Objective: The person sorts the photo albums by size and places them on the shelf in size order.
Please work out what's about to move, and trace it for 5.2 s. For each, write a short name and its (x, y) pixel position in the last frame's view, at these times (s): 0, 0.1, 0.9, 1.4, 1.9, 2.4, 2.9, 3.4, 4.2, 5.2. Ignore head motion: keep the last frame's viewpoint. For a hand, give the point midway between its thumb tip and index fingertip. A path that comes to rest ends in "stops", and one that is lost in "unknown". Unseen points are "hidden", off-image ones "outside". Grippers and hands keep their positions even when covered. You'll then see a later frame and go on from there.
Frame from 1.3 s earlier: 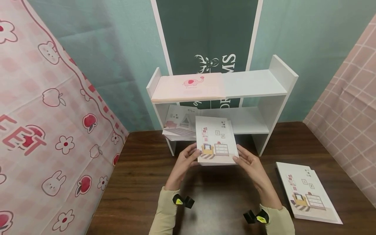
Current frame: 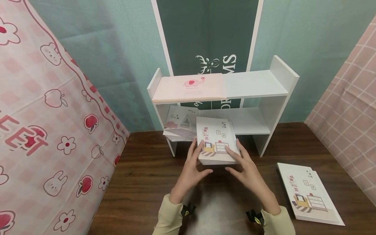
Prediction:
stack of white albums with shop illustration: (217, 140) (217, 140) (216, 139) (216, 138) (216, 136) (216, 136) (216, 135) (216, 134) stops

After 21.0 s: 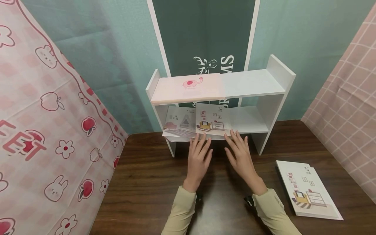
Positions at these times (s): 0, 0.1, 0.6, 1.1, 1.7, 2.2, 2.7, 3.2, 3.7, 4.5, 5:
left hand: (216, 146) (216, 146) (219, 148) (221, 151) (221, 152) stops
right hand: (230, 143) (231, 144) (232, 144) (235, 145) (238, 146) (240, 147) (242, 147) (245, 148) (250, 147) (254, 148) (255, 149)

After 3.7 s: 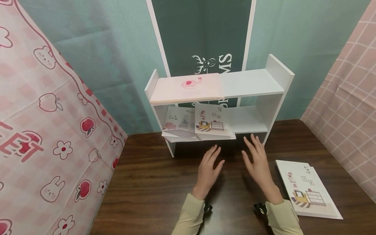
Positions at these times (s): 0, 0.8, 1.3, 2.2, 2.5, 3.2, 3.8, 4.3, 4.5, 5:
right hand: (249, 146) (253, 148) (255, 148) (257, 150) (259, 150) (262, 154) (267, 155) (271, 155) (272, 156) (275, 158)

